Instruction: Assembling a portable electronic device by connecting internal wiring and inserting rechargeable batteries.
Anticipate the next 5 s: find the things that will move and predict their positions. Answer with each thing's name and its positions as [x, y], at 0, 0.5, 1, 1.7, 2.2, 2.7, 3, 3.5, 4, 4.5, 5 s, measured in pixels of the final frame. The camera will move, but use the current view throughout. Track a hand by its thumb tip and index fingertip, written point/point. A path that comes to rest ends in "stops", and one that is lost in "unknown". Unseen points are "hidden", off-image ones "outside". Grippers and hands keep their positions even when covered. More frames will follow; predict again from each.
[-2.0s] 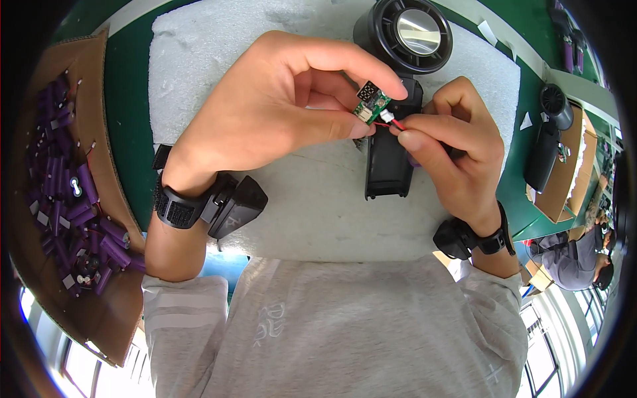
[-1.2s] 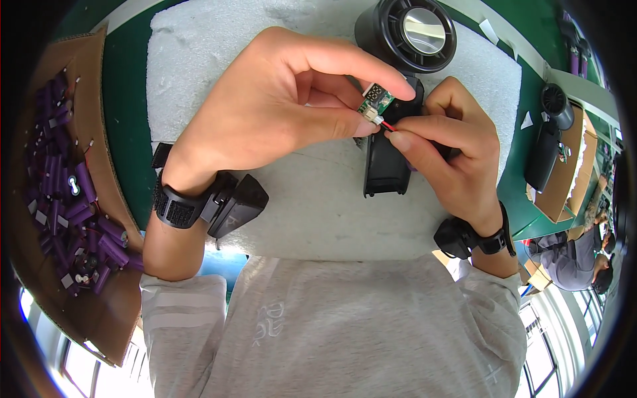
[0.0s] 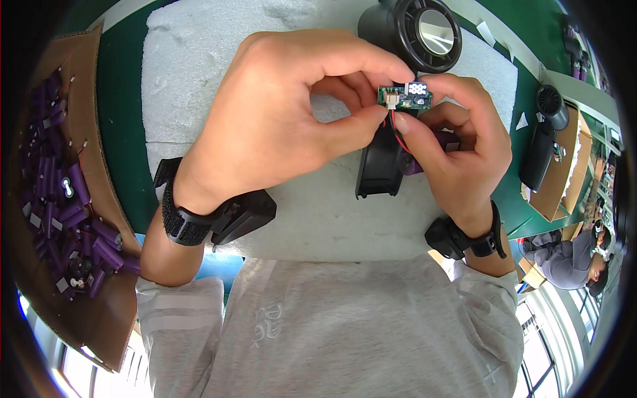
small green circuit board: [404, 97] [406, 97] [408, 101] [403, 104] [403, 105] [400, 108] [399, 107] [398, 106] [397, 115] [395, 112] [378, 79]
black handheld fan body: [406, 80] [401, 78] [400, 80] [397, 85] [402, 86] [403, 88] [402, 86] [399, 87] [397, 89] [392, 84] [380, 57]
purple battery pack with red wire: [430, 154] [430, 154] [430, 154] [430, 154] [430, 154] [430, 154] [430, 154] [430, 154] [430, 154] [430, 154] [433, 112]
left hand: [358, 109]/[401, 75] [357, 109]/[395, 89] [359, 108]/[392, 92] [370, 128]/[405, 91] [366, 125]/[389, 92] [363, 124]/[389, 95] [363, 120]/[392, 97] [354, 105]/[389, 94] [341, 106]/[400, 104] [359, 101]/[398, 97] [337, 94]/[390, 69]
right hand: [403, 121]/[421, 78] [403, 117]/[419, 73] [402, 116]/[413, 76] [408, 116]/[418, 92] [406, 116]/[417, 96] [406, 120]/[411, 96] [404, 117]/[411, 94] [404, 113]/[416, 91] [395, 153]/[418, 97] [407, 179]/[415, 93] [448, 135]/[450, 105]

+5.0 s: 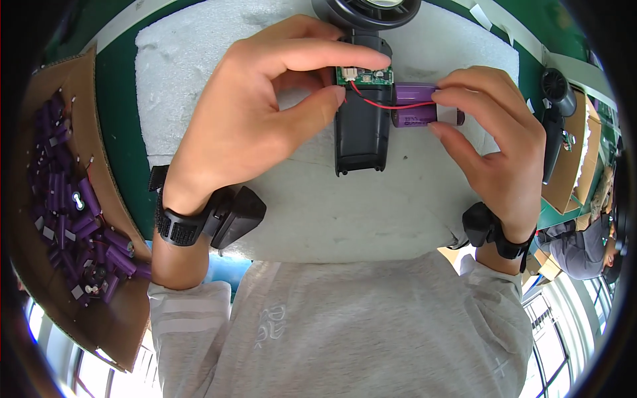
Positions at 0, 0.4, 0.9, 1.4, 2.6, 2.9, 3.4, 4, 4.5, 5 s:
small green circuit board: [364, 76] [363, 80] [364, 85] [355, 88] [354, 81] [364, 81] [360, 79] [362, 82] [373, 77] [377, 79]
black handheld fan body: [364, 52] [364, 56] [367, 60] [355, 64] [352, 59] [365, 64] [359, 57] stops
purple battery pack with red wire: [427, 105] [425, 107] [429, 105] [425, 105] [430, 105] [430, 105] [417, 164] [432, 175] [393, 164] [373, 144]
small white backing paper: [446, 112] [443, 108] [443, 110] [424, 109] [447, 131] hidden hidden hidden hidden hidden
left hand: [324, 95]/[375, 64] [329, 101]/[370, 70] [328, 103]/[368, 76] [329, 106]/[365, 79] [331, 99]/[362, 74] [340, 100]/[374, 76] [336, 98]/[367, 71] [343, 105]/[362, 68] [349, 104]/[369, 65] [345, 100]/[377, 66]
right hand: [447, 128]/[445, 97] [450, 134]/[455, 117] [451, 138]/[458, 126] [433, 149]/[436, 140] [487, 134]/[485, 116] [491, 87]/[497, 43] [427, 172]/[398, 104] [440, 246]/[389, 112] [403, 211]/[384, 121] [381, 185]/[369, 121]

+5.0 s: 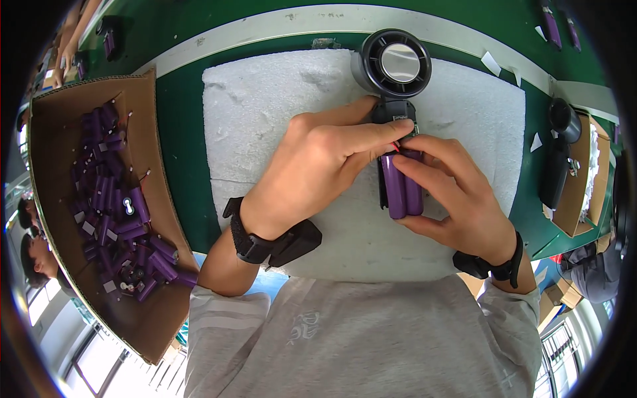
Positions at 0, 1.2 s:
left hand: [381, 148]/[406, 122] [383, 177]/[405, 126]
right hand: [409, 217]/[400, 166] [405, 208]/[416, 187]

